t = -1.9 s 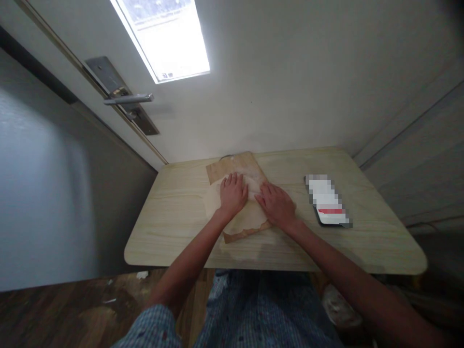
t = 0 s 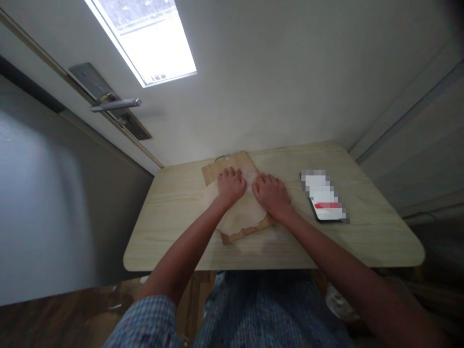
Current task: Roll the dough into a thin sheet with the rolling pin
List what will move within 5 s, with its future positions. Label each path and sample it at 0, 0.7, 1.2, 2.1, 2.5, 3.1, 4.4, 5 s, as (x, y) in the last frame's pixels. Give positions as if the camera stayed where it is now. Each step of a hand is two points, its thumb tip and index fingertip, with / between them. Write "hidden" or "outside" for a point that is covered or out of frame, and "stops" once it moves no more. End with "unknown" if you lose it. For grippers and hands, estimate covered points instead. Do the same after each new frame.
wooden rolling pin: (251, 181) (248, 186) (255, 176) (246, 181) (245, 194) (248, 179) (260, 177) (261, 185)
left hand: (242, 178)/(240, 173) (240, 184)/(239, 172) (248, 165)/(245, 155) (236, 172)/(235, 164) (231, 184)/(223, 174) (241, 171)/(240, 161) (267, 152)/(263, 158) (262, 160)/(264, 158)
right hand: (255, 185)/(257, 180) (251, 195)/(253, 183) (255, 177)/(255, 168) (248, 185)/(251, 178) (246, 200)/(245, 185) (244, 190)/(249, 175) (253, 178)/(255, 168) (252, 185)/(254, 177)

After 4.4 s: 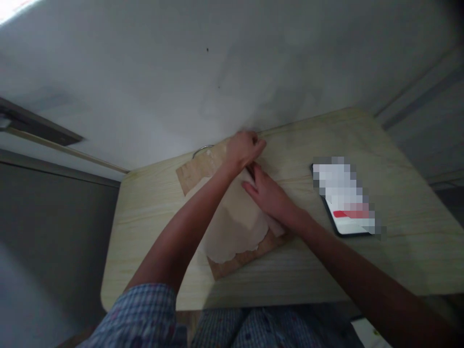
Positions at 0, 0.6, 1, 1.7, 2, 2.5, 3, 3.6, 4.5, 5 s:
wooden rolling pin: (254, 176) (256, 189) (240, 191) (231, 187) (231, 189) (230, 176) (229, 166) (227, 153) (229, 180) (225, 156)
flat dough sheet: (235, 218) (229, 220) (226, 221) (230, 220) (231, 221) (230, 217) (230, 215) (229, 212) (232, 216) (232, 210)
left hand: (262, 139)/(256, 146) (254, 151)/(257, 146) (218, 185)/(223, 170) (208, 187)/(203, 179) (210, 185)/(207, 176) (206, 165)/(206, 164) (205, 153)/(206, 155) (208, 143)/(209, 144) (205, 179)/(202, 169) (201, 144)/(203, 150)
right hand: (244, 182)/(246, 165) (244, 195)/(246, 179) (253, 209)/(238, 195) (244, 184)/(248, 167) (245, 179)/(244, 162) (238, 162)/(238, 146) (233, 152)/(239, 144) (230, 139)/(236, 139) (236, 174)/(235, 160) (228, 146)/(233, 146)

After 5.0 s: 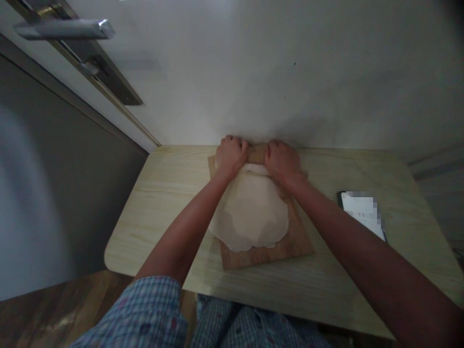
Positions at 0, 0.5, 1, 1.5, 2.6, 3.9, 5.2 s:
wooden rolling pin: (259, 157) (258, 152) (257, 176) (255, 181) (256, 154) (256, 184) (265, 165)
left hand: (243, 140)/(239, 145) (245, 133)/(241, 143) (238, 162)/(235, 163) (236, 173)/(231, 167) (242, 142)/(237, 145) (236, 178)/(229, 174) (248, 149)/(245, 146)
right hand: (267, 148)/(268, 150) (266, 142)/(268, 147) (263, 167)/(264, 162) (260, 179)/(261, 168) (260, 144)/(262, 141) (264, 193)/(262, 182) (276, 156)/(277, 158)

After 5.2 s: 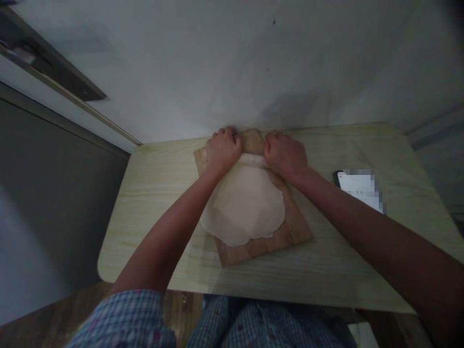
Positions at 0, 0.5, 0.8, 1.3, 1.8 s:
wooden rolling pin: (255, 154) (255, 142) (254, 145) (247, 170) (248, 172)
left hand: (235, 138)/(232, 135) (236, 127)/(232, 131) (235, 132)/(233, 136) (226, 165)/(212, 149) (231, 162)/(214, 156)
right hand: (266, 142)/(267, 145) (265, 129)/(270, 136) (263, 137)/(267, 141) (256, 173)/(258, 160) (258, 176)/(256, 161)

